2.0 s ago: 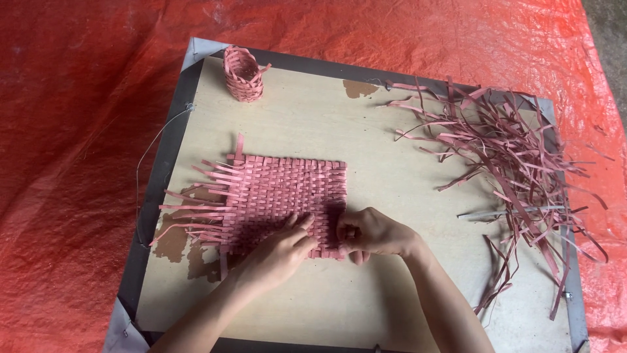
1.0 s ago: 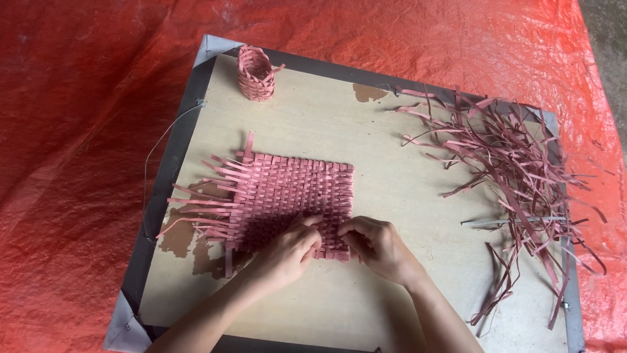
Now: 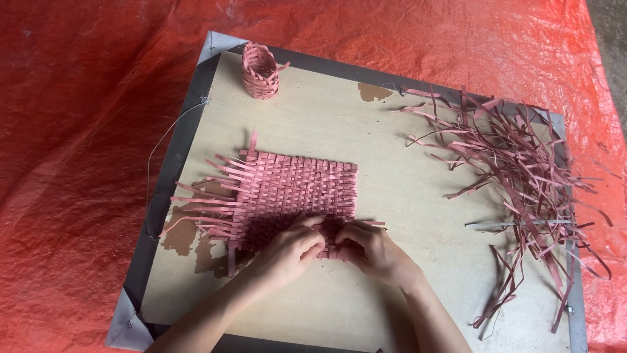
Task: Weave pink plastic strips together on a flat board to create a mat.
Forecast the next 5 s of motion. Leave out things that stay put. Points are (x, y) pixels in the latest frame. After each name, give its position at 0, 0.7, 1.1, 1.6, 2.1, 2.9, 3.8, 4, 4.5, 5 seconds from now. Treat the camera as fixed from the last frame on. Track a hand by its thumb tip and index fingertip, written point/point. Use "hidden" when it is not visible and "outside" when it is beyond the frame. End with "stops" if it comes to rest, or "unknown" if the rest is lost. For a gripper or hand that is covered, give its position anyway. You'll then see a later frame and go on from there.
left hand: (320, 249)/(315, 253) (320, 250)/(324, 242) (318, 248)/(321, 244) (318, 247)/(314, 248) (315, 246)/(309, 251) (316, 251)/(312, 252) (312, 261)/(313, 237) (314, 261)/(313, 235) (316, 259)/(312, 238) (313, 261)/(311, 240)
right hand: (337, 251)/(339, 246) (347, 246)/(347, 245) (348, 253)/(349, 249) (350, 250)/(348, 244) (348, 243)/(347, 246) (323, 248)/(320, 252) (321, 252)/(329, 252) (313, 249)/(321, 252) (319, 246)/(323, 249) (314, 246)/(326, 244)

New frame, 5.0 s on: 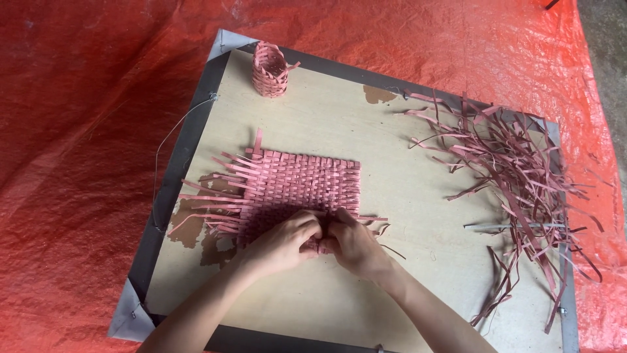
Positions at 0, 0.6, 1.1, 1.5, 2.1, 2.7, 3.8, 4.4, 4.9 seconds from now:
left hand: (318, 258)/(316, 237) (319, 258)/(316, 244) (316, 251)/(316, 250) (317, 248)/(316, 248) (316, 246)/(316, 247) (300, 246)/(313, 244) (315, 258)/(314, 243) (317, 250)/(316, 244) (320, 246)/(319, 241)
right hand: (318, 244)/(330, 243) (332, 246)/(332, 241) (328, 250)/(327, 249) (355, 253)/(353, 247) (340, 249)/(337, 247) (339, 259)/(319, 248) (324, 259)/(329, 256) (338, 250)/(334, 244) (382, 234)/(372, 226)

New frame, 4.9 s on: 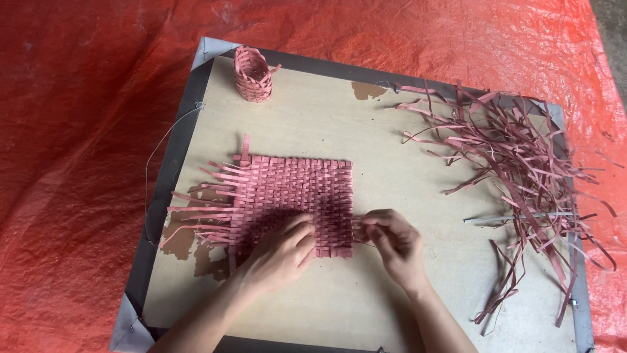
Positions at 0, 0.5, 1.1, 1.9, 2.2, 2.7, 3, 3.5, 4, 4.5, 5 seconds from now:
left hand: (314, 245)/(313, 240) (327, 269)/(353, 246) (330, 267)/(351, 242) (330, 273)/(351, 246) (331, 269)/(348, 245) (329, 270)/(346, 246) (329, 271)/(339, 254) (319, 263)/(314, 266) (329, 260)/(327, 235) (330, 258)/(323, 247) (328, 257)/(326, 230)
right hand: (372, 229)/(362, 222) (372, 252)/(369, 239) (361, 245)/(350, 243) (351, 237)/(351, 245) (343, 240)/(349, 245) (345, 240)/(349, 243) (345, 241)/(349, 244) (349, 247)/(350, 242) (336, 249)/(341, 246) (338, 248)/(342, 243) (341, 249)/(338, 249)

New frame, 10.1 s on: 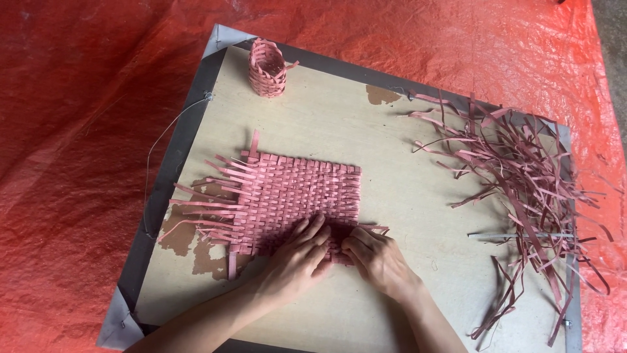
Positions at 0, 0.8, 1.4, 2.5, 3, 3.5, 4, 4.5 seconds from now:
pink woven mat: (297, 208) (298, 207) (297, 205) (301, 202) (305, 197) (301, 193) (297, 193) (298, 204)
left hand: (333, 261)/(331, 234) (331, 256)/(333, 232) (331, 257)/(333, 231) (355, 297)/(350, 310) (325, 244)/(333, 239) (323, 247)/(323, 233) (320, 246)/(325, 230) (320, 245)/(322, 226)
right hand: (345, 247)/(346, 246) (341, 249)/(349, 245) (348, 245)/(354, 250) (363, 233)/(367, 231) (345, 257)/(347, 253) (343, 255)/(346, 257) (334, 247)/(334, 250) (332, 239)/(334, 245)

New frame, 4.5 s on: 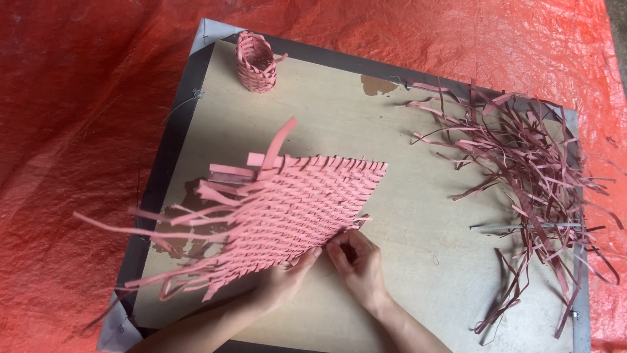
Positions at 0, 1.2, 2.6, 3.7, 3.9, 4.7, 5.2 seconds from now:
pink woven mat: (294, 209) (287, 188) (292, 201) (293, 194) (296, 198) (298, 200) (294, 194)
left hand: (318, 252)/(319, 232) (315, 240)/(305, 216) (309, 238)/(311, 218) (313, 236)/(308, 212) (313, 238)/(311, 219) (311, 244)/(297, 272) (313, 242)/(300, 268)
right hand: (330, 245)/(333, 251) (332, 239)/(333, 239) (335, 236)/(335, 239) (337, 242)/(337, 236) (340, 239)/(339, 239) (331, 239)/(334, 241) (335, 234)/(337, 236)

